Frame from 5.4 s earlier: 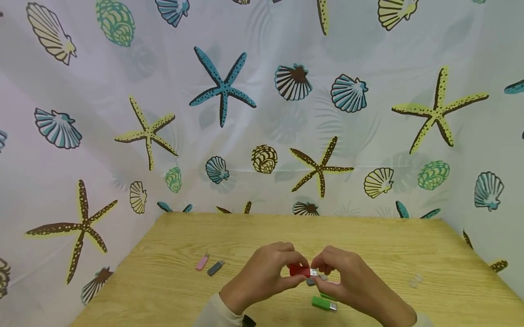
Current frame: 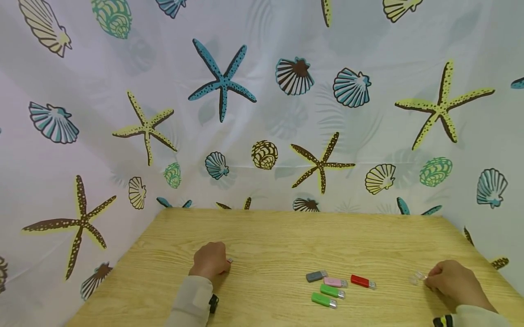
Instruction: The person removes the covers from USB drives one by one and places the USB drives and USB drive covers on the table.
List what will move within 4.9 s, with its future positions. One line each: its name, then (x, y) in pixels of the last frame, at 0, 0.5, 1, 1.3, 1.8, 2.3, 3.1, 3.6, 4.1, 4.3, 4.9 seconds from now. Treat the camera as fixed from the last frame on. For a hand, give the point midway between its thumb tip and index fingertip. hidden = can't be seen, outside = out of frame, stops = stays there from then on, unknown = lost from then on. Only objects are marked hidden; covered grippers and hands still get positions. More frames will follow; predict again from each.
gray USB drive: (315, 276) (315, 276) (315, 276) (315, 276) (315, 276) (315, 276) (318, 275) (308, 268) (298, 271) (296, 276) (301, 291)
clear plastic USB cover: (323, 273) (323, 273) (323, 273) (323, 273) (323, 273) (323, 273) (324, 273) (315, 268) (308, 271) (306, 275) (311, 291)
left hand: (227, 260) (228, 257) (248, 250) (266, 253) (294, 263) (310, 271) (309, 271) (300, 266) (292, 269) (290, 273) (291, 285)
right hand: (419, 278) (420, 278) (404, 260) (387, 252) (358, 257) (335, 263) (330, 270) (328, 270) (320, 273) (316, 276) (308, 289)

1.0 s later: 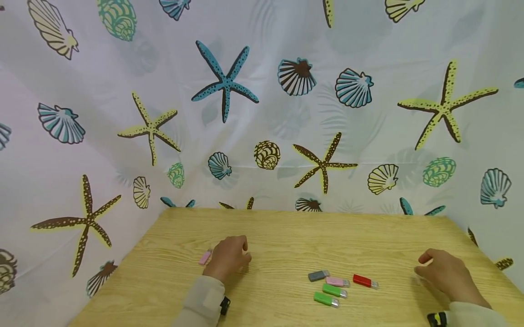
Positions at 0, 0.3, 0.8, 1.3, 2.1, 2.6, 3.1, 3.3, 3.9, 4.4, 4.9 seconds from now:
gray USB drive: (318, 275) (318, 275) (318, 275) (318, 275) (320, 275) (310, 268) (301, 271) (298, 275) (302, 290) stops
clear plastic USB cover: (326, 273) (326, 273) (326, 273) (326, 273) (326, 273) (317, 267) (310, 270) (308, 274) (313, 290) stops
left hand: (251, 250) (269, 252) (296, 262) (312, 270) (311, 271) (302, 266) (294, 268) (292, 272) (293, 283) stops
right hand: (407, 260) (389, 252) (360, 257) (337, 263) (332, 269) (330, 270) (322, 272) (318, 275) (310, 288) stops

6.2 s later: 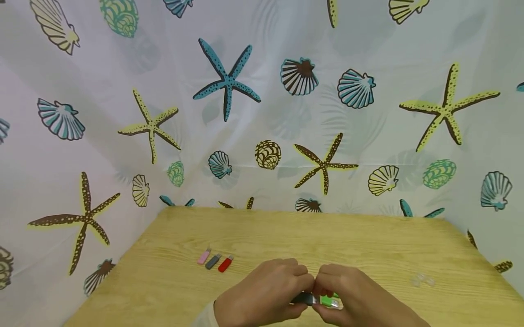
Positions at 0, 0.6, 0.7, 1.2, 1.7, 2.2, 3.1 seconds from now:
gray USB drive: (305, 298) (307, 297) (307, 297) (306, 297) (305, 297) (292, 282) (253, 254)
clear plastic USB cover: (316, 299) (318, 299) (318, 299) (319, 299) (318, 299) (330, 288) (357, 270)
left hand: (307, 294) (309, 293) (310, 293) (309, 293) (309, 293) (291, 278) (256, 253)
right hand: (311, 296) (313, 294) (313, 294) (314, 294) (313, 294) (326, 283) (351, 266)

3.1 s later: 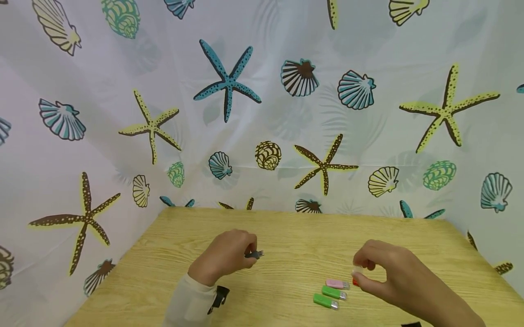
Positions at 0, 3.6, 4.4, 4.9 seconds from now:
left hand: (256, 254) (237, 260) (242, 255) (248, 255)
right hand: (351, 267) (414, 278) (375, 274) (366, 281)

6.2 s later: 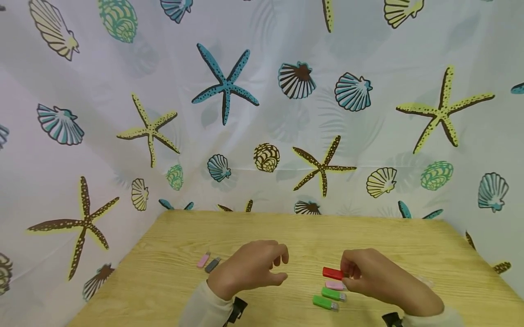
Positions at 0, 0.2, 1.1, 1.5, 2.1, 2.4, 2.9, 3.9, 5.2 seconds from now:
red USB drive: (334, 274) (323, 273) (304, 278) (304, 279) (306, 280) (306, 280) (305, 282) (305, 285) (302, 279)
left hand: (286, 268) (297, 268) (307, 276) (308, 276) (307, 278) (309, 279) (310, 282) (311, 285) (305, 277)
right hand: (338, 274) (327, 274) (311, 276) (313, 279) (316, 282) (314, 281) (313, 284) (313, 285) (309, 277)

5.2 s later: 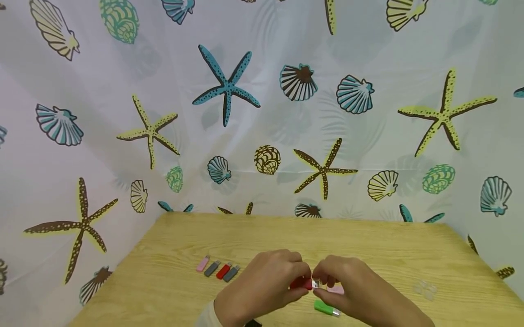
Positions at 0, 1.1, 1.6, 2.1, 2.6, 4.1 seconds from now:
red USB drive: (304, 283) (288, 269) (264, 256) (257, 257) (252, 264) (236, 277)
clear plastic USB cover: (316, 283) (329, 274) (346, 265) (367, 256) (392, 259) hidden
left hand: (307, 281) (292, 267) (270, 256) (261, 257) (255, 263) (244, 271)
right hand: (312, 282) (325, 271) (341, 263) (361, 252) (383, 255) (415, 290)

